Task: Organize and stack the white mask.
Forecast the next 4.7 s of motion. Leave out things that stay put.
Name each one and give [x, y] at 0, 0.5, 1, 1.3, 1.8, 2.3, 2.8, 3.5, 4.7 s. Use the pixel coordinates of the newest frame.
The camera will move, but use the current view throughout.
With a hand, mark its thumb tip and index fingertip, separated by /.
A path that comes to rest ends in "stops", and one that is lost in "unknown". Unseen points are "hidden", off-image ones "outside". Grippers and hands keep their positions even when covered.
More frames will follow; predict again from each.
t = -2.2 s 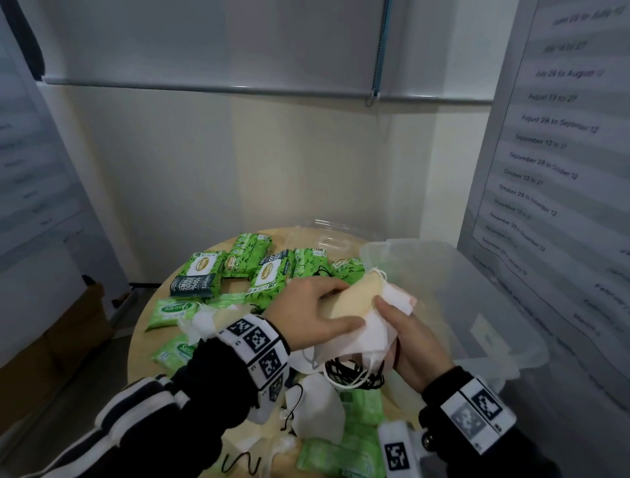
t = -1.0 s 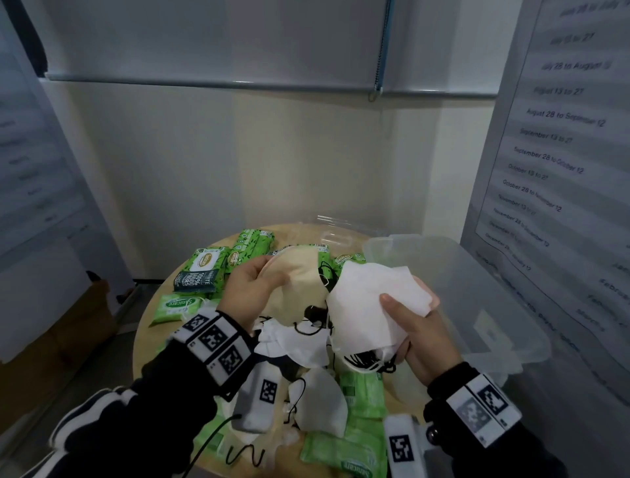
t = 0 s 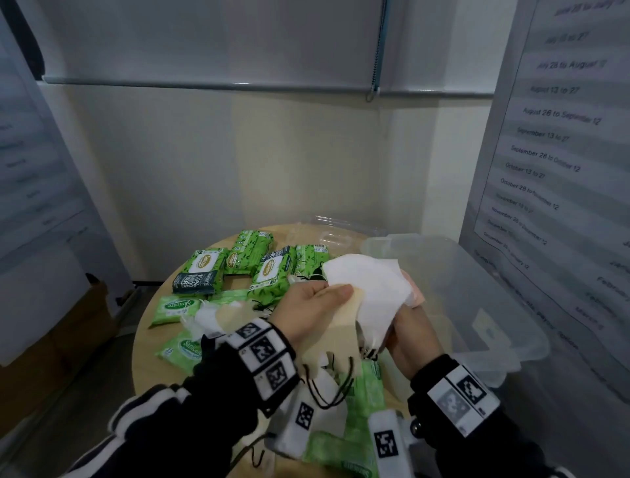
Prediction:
stack of white and pink masks: [376, 296] [371, 298] [370, 300] [368, 302] [368, 300] [377, 289] [381, 303] [374, 318] [350, 354]
beige mask with black loops: [333, 330] [328, 323] [319, 313] [319, 312] [319, 309] [318, 311] [273, 289] [283, 288] [318, 297]
left hand: [352, 288]/[349, 301] [350, 284]/[335, 252] [337, 277]/[333, 258] [338, 283]/[338, 259] [348, 288]/[342, 249] [341, 282]/[334, 276] [299, 258]/[297, 242] [306, 258]/[312, 257] [344, 321]/[348, 295]
right hand: [373, 286]/[369, 268] [390, 272]/[360, 267] [395, 275]/[362, 267] [390, 283]/[365, 270] [370, 290]/[372, 267] [381, 291]/[382, 263] [388, 291]/[388, 270] [381, 313]/[377, 286] [344, 328]/[336, 310]

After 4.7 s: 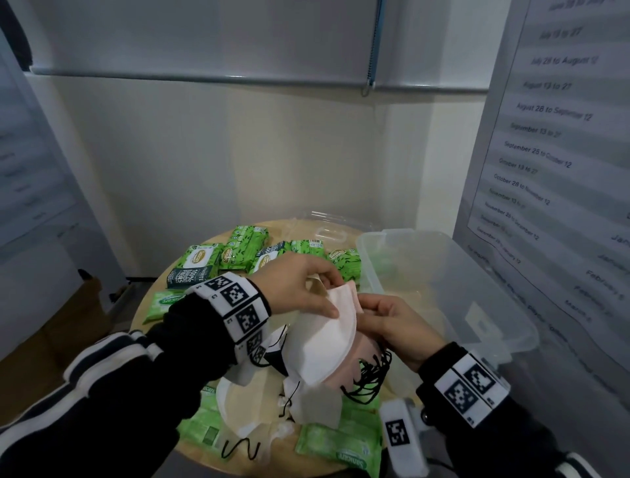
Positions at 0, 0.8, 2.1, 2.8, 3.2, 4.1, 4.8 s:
stack of white and pink masks: [345, 347] [356, 346] [368, 308] [383, 320] [379, 315] [377, 309] [371, 308]
beige mask with black loops: [313, 291] [325, 300] [331, 330] [344, 290] [355, 305] [372, 302] [367, 301]
white mask with white loops: [276, 343] [276, 343] [276, 343] [276, 343] [276, 343] [303, 331] [294, 331]
left hand: [339, 314]/[342, 289] [348, 332]/[368, 285] [379, 286]/[361, 288] [350, 268]/[347, 262] [360, 275]/[343, 275] [308, 340]/[287, 313] [292, 346]/[274, 321]
right hand: [339, 321]/[331, 304] [347, 307]/[335, 314] [368, 282]/[354, 275] [367, 299]/[359, 287] [364, 293]/[352, 282] [373, 302]/[376, 296] [368, 297]/[368, 291]

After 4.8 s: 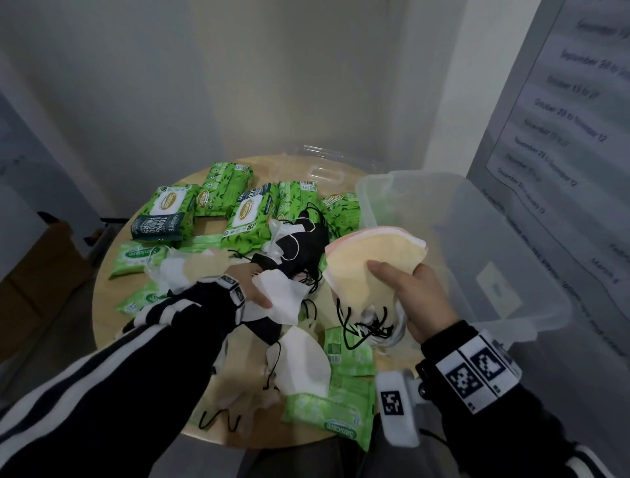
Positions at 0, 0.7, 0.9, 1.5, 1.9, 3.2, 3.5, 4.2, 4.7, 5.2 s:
stack of white and pink masks: [372, 276] [369, 279] [376, 277] [396, 270] [386, 283] [385, 271] [384, 274] [384, 274] [387, 273] [390, 272]
beige mask with black loops: [368, 268] [365, 270] [371, 268] [392, 260] [390, 259] hidden hidden hidden hidden hidden
white mask with white loops: [279, 298] [282, 283] [283, 277] [289, 247] [333, 281] [308, 323] [316, 329] [333, 314] [336, 333] [337, 335]
white folded mask: [299, 363] [308, 375] [309, 378] [260, 222] [294, 192] [336, 200] [341, 212] [310, 209] [348, 276] [344, 253]
black mask: [264, 329] [269, 309] [270, 302] [276, 280] [295, 285] [324, 319] [327, 321] [340, 329] stops
left hand: [278, 308]/[259, 278] [291, 372]/[302, 344] [291, 366]/[304, 343] [281, 237]/[268, 221] [305, 244]/[302, 216] [334, 215]/[319, 207] [346, 227]/[330, 208] [303, 225]/[302, 207] [356, 296]/[358, 267] [348, 257]/[345, 245]
right hand: [369, 263]/[370, 255] [367, 266]/[367, 258] [372, 265]/[373, 257] [397, 259]/[397, 257] [367, 263]/[355, 253] [355, 260]/[353, 239] [343, 280]/[348, 241] [351, 284]/[354, 245] [358, 284]/[357, 248] [357, 282]/[356, 250]

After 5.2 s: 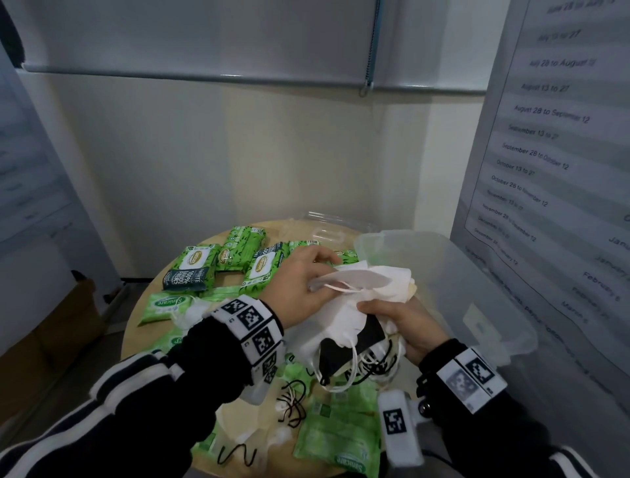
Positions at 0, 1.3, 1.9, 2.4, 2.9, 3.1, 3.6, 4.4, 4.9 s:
stack of white and pink masks: [382, 301] [396, 295] [398, 295] [391, 294] [397, 295] [395, 296] [398, 298] [392, 305] [397, 303]
white mask with white loops: [345, 320] [360, 292] [363, 280] [356, 276] [352, 272] [351, 271] [357, 275] [350, 290] [346, 285]
white folded mask: [346, 283] [285, 274] [337, 342] [350, 331] [351, 329] [349, 330] [356, 338] [357, 371] [360, 362]
black mask: [349, 348] [358, 332] hidden hidden hidden hidden hidden hidden hidden
left hand: [350, 284]/[347, 280] [293, 253]/[275, 259] [349, 326]/[380, 304] [351, 312]/[349, 292] [356, 316]/[365, 304] [355, 306]/[359, 301] [357, 308]/[364, 306] [364, 363]/[394, 355] [376, 351]/[400, 336]
right hand: [357, 309]/[356, 285] [377, 299]/[387, 282] [377, 307]/[375, 287] [364, 293]/[358, 283] [369, 290]/[363, 283] [370, 301]/[361, 285] [371, 294]/[359, 291] [368, 328]/[360, 322] [371, 312]/[365, 317]

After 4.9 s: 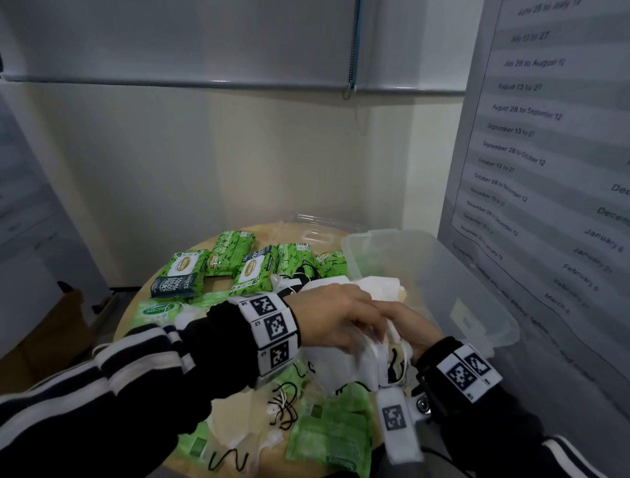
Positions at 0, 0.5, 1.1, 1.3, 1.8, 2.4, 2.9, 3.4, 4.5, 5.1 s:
stack of white and pink masks: [379, 301] [388, 298] [386, 296] [388, 301] [373, 307] [373, 311] [379, 305] [383, 298] [363, 303] [372, 294]
beige mask with black loops: hidden hidden hidden hidden hidden hidden hidden hidden [330, 318] [330, 294]
white mask with white loops: [330, 285] [349, 273] [347, 269] [359, 310] [349, 339] hidden hidden hidden [365, 293] [364, 289]
white folded mask: [345, 360] [339, 347] [325, 318] [320, 290] [291, 325] [316, 363] [320, 354] [281, 272] [279, 306] [293, 231]
black mask: hidden hidden [365, 336] [362, 340] [341, 379] [343, 392] [349, 377] [341, 307] [311, 278] [349, 244]
left hand: [360, 348]/[383, 333] [357, 320]/[360, 307] [338, 298]/[336, 285] [331, 263]/[323, 258] [319, 318]/[336, 312] [336, 351]/[367, 347] [349, 350]/[356, 332] [280, 240]/[300, 229] [324, 279]/[320, 270] [293, 207]/[298, 205]
right hand: [355, 310]/[348, 316] [366, 302]/[354, 301] [366, 297]/[352, 284] [361, 304]/[356, 290] [346, 320]/[342, 296] [349, 333]/[329, 305] [355, 340]/[334, 304] [363, 308]/[359, 284] [361, 289]/[347, 282] [370, 278]/[365, 273]

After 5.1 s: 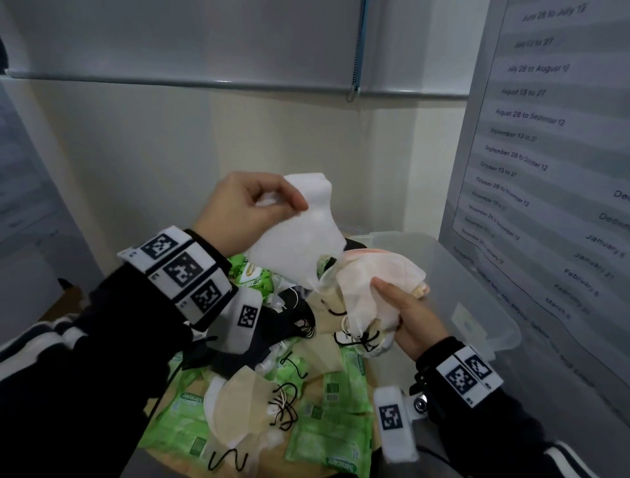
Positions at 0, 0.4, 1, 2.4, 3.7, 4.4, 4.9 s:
stack of white and pink masks: [374, 296] [365, 294] [375, 299] [376, 309] [365, 310] [361, 309] [368, 313]
beige mask with black loops: [333, 296] [347, 295] [369, 294] [378, 299] [365, 307] [367, 319] [371, 315]
white mask with white loops: [366, 291] [357, 286] [328, 259] [336, 311] [331, 330] [335, 331] [335, 319]
white folded mask: [298, 232] [310, 294] [284, 274] [310, 318] hidden hidden hidden
black mask: [352, 245] [339, 243] hidden hidden hidden hidden hidden
left hand: [298, 209]/[304, 206] [344, 279]/[324, 283] [312, 242]/[304, 250] [340, 281]/[336, 262] [343, 310]/[355, 270] [346, 303]/[347, 290] [347, 281]/[349, 275]
right hand: [372, 280]/[367, 275] [359, 278]/[356, 266] [376, 275]/[365, 271] [349, 306]/[353, 277] [382, 296]/[352, 271] [359, 297]/[346, 285] [351, 302]/[354, 271]

